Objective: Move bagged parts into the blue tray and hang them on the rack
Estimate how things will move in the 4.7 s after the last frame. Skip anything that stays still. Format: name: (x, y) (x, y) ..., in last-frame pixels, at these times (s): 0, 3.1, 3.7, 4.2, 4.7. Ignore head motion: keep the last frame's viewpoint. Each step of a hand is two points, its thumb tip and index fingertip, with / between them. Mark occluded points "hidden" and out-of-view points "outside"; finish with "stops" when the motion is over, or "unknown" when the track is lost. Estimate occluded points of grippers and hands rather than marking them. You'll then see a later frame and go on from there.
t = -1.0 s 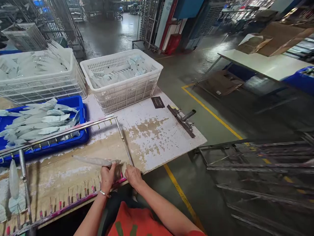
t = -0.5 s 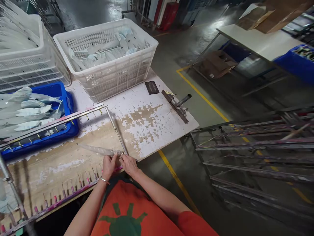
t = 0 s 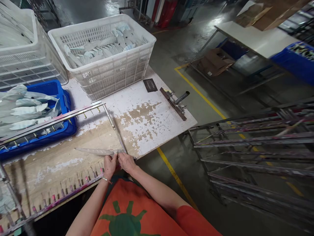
long white bagged part: (101, 152) (110, 134) stops
long white bagged part: hidden hidden (17, 136) (46, 184) (71, 166)
left hand: (117, 153)/(115, 159) (90, 170)/(89, 171) (17, 183)/(36, 179) (75, 179)/(78, 174) (95, 162)/(94, 161)

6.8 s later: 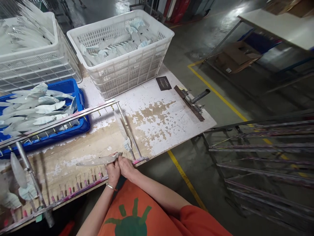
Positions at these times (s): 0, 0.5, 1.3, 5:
long white bagged part: (101, 161) (107, 143) (107, 136) hidden
left hand: (117, 157)/(119, 154) (113, 145)/(112, 149) (112, 139)/(111, 142) (159, 117)/(142, 119)

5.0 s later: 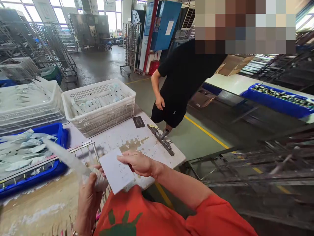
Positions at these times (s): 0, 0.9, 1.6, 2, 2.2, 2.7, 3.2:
long white bagged part: (76, 164) (90, 171) (86, 169) (90, 166) (92, 165) (95, 165) (97, 162)
white paper note: hidden (125, 174) (129, 168) (130, 165) (130, 164) (131, 163) (133, 160)
left hand: (97, 171)/(98, 168) (110, 180)/(108, 178) (118, 174)/(112, 176) (120, 173)/(115, 175) (122, 171)/(116, 174) (124, 170)/(118, 172) (126, 168)/(120, 170)

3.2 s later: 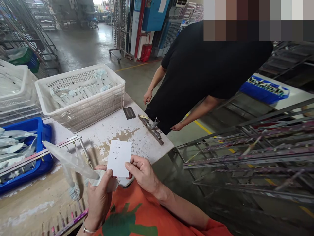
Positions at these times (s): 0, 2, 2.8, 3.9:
long white bagged part: (78, 165) (77, 160) (61, 187) (71, 181)
white paper note: (119, 159) (121, 145) (128, 141) (130, 132)
left hand: (111, 169)/(106, 170) (102, 161)/(102, 163) (91, 170)/(86, 168) (102, 167)/(95, 173)
right hand: (124, 164)/(129, 171) (123, 156)/(124, 160) (128, 149)/(129, 152) (132, 143)/(131, 146)

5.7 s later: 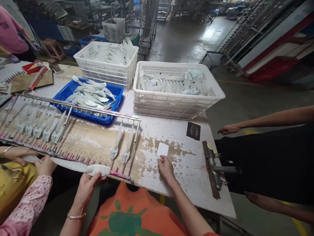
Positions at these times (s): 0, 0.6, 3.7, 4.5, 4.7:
long white bagged part: (71, 166) (61, 149) (100, 134) stops
white paper note: (163, 150) (159, 145) stops
left hand: (101, 171)/(101, 171) (83, 154)/(85, 154) (104, 126)/(104, 130) (97, 118)/(95, 121) (97, 108)/(97, 110)
right hand: (159, 159)/(159, 156) (102, 161)/(104, 162) unknown

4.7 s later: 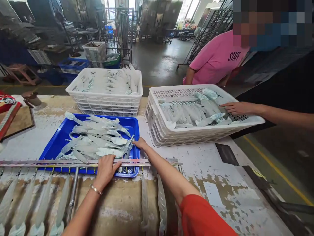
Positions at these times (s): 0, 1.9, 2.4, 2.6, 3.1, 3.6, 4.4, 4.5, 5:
long white bagged part: (105, 153) hidden hidden hidden outside (90, 231) (114, 219) (115, 218) (114, 212)
right hand: (133, 142)/(136, 142) (185, 100)/(183, 96) unknown

